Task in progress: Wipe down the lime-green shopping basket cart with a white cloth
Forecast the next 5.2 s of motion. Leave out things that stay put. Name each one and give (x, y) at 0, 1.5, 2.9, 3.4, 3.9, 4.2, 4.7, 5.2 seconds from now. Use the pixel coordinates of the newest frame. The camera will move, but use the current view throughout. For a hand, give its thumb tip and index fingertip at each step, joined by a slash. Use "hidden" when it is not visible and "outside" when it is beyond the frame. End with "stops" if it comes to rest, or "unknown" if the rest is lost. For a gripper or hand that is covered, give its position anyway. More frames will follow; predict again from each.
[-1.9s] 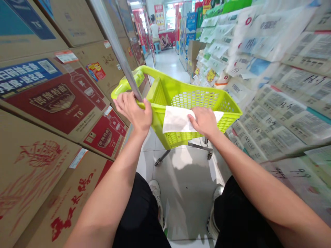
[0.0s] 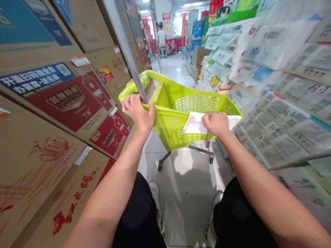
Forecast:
lime-green shopping basket cart: (182, 109) (186, 108) (183, 109) (187, 107) (182, 109) (187, 107) (184, 109) (189, 107)
white cloth: (206, 123) (187, 122) (205, 123) (186, 122) (207, 123) (192, 125) (208, 123) (189, 124)
left hand: (150, 103)/(146, 101) (161, 106)/(156, 104) (153, 102)/(149, 99) (166, 107)/(161, 101) (152, 102)/(148, 98) (162, 107)/(158, 104) (157, 102)/(152, 98) (163, 108)/(158, 101)
right hand: (205, 116)/(206, 120) (180, 114)/(184, 115) (198, 118)/(206, 117) (176, 117)/(186, 114) (201, 119)/(211, 119) (183, 119)/(194, 117) (201, 118)/(210, 117) (181, 118)/(191, 115)

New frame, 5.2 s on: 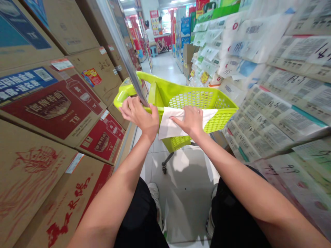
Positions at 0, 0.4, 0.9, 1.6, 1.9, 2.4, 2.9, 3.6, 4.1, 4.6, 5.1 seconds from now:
lime-green shopping basket cart: (177, 105) (172, 107) (175, 104) (170, 108) (175, 107) (173, 110) (178, 106) (180, 107) (176, 107) (174, 106) (172, 107)
white cloth: (180, 122) (195, 120) (174, 119) (199, 123) (181, 124) (206, 123) (184, 124) (194, 122) (199, 120) (177, 123) (185, 120)
left hand: (151, 108)/(145, 101) (143, 103)/(138, 98) (148, 106)/(141, 98) (138, 104)/(132, 101) (143, 107)/(137, 104) (147, 105)/(140, 104) (155, 106)/(148, 106) (161, 107)/(155, 102) (147, 102)/(143, 99) (146, 107)/(142, 104) (152, 110)/(152, 104)
right hand: (170, 116)/(181, 113) (189, 117)/(198, 114) (163, 114)/(172, 111) (198, 111)/(202, 118) (177, 110)/(180, 117) (207, 111)/(209, 117) (182, 111)/(184, 118) (196, 110)/(196, 115) (199, 112)/(202, 117) (173, 119)/(177, 112) (187, 111)/(183, 107)

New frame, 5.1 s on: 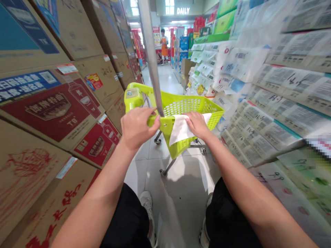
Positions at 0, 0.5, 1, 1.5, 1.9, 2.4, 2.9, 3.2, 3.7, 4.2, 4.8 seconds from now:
lime-green shopping basket cart: (173, 116) (164, 117) (168, 116) (168, 126) (163, 124) (162, 118) (162, 118) (162, 118) (168, 117) (171, 117) (169, 116)
white cloth: (184, 127) (209, 125) (237, 106) (181, 102) (158, 97) (167, 89) (184, 117) (169, 127) (190, 124) (199, 118) (201, 125)
left hand: (156, 118)/(156, 112) (158, 127)/(157, 110) (190, 121)/(188, 106) (171, 81)/(170, 92) (120, 57)/(145, 77) (153, 89)/(152, 80) (122, 163)/(136, 135) (149, 108)/(157, 113) (152, 110)/(138, 121) (151, 105)/(145, 118) (149, 106)/(145, 117)
right hand: (185, 119)/(182, 116) (211, 109)/(202, 110) (251, 88)/(228, 84) (188, 114)/(190, 103) (206, 98)/(202, 102) (195, 101)/(187, 97) (247, 79)/(229, 100) (177, 107)/(179, 103) (196, 111)/(204, 122) (191, 106)/(197, 113) (196, 104)/(201, 114)

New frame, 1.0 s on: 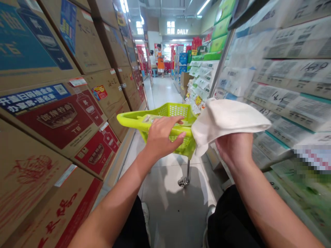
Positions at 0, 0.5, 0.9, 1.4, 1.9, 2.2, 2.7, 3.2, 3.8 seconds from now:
lime-green shopping basket cart: (168, 127) (168, 136) (164, 135) (163, 131) (163, 131) (163, 131) (168, 129) (171, 128) (168, 126)
white cloth: (225, 121) (179, 116) (160, 112) (167, 105) (180, 131) (169, 137) (187, 134) (195, 128) (198, 135)
left hand: (187, 132)/(185, 119) (170, 100)/(170, 107) (131, 82)/(149, 95) (156, 105)/(155, 97) (134, 167)/(141, 145) (152, 121)/(158, 124) (154, 122)/(142, 131) (153, 116)/(147, 127) (151, 117)/(146, 126)
right hand: (234, 107)/(217, 102) (185, 126)/(187, 116) (200, 113)/(197, 116) (191, 114)/(184, 111) (227, 103)/(216, 118) (176, 121)/(178, 117) (192, 123)/(200, 132) (188, 118)/(194, 124) (193, 116)/(198, 124)

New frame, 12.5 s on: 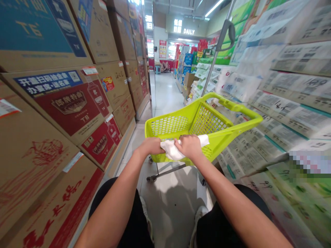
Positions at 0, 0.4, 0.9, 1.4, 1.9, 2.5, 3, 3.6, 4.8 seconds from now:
white cloth: (180, 147) (226, 136) (181, 147) (215, 140) (211, 141) (185, 146) (187, 147) (212, 139) (214, 148)
left hand: (166, 152)/(161, 149) (165, 150)/(157, 149) (168, 151)/(161, 151) (170, 151)/(161, 150) (168, 150)/(158, 150) (168, 149)/(161, 148) (170, 151)/(163, 149) (167, 150)/(162, 148) (177, 155)/(168, 154)
right hand: (176, 140)/(182, 143) (223, 127)/(226, 132) (176, 141)/(177, 146) (208, 133)/(209, 138) (210, 133)/(210, 138) (187, 139)/(190, 141) (186, 139)/(187, 141) (209, 132)/(211, 133) (212, 136)/(220, 139)

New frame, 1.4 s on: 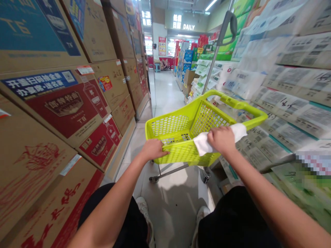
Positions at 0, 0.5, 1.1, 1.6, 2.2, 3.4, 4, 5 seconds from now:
lime-green shopping basket cart: (194, 132) (194, 133) (194, 130) (195, 131) (192, 132) (198, 136) (198, 137) (201, 136)
white cloth: (216, 140) (211, 141) (185, 147) (187, 148) (213, 140) (215, 148) (208, 150) (217, 146)
left hand: (169, 152)/(160, 151) (166, 152)/(157, 151) (166, 151)/(160, 150) (169, 153)/(162, 151) (166, 152)/(161, 150) (176, 156)/(167, 156) (172, 156)/(166, 156) (174, 147)/(175, 141)
right hand: (208, 133)/(210, 138) (210, 133)/(211, 138) (186, 140)/(190, 142) (185, 140)/(186, 142) (209, 132)/(212, 133) (213, 136)/(221, 139) (207, 137)/(216, 141) (216, 138)/(221, 140)

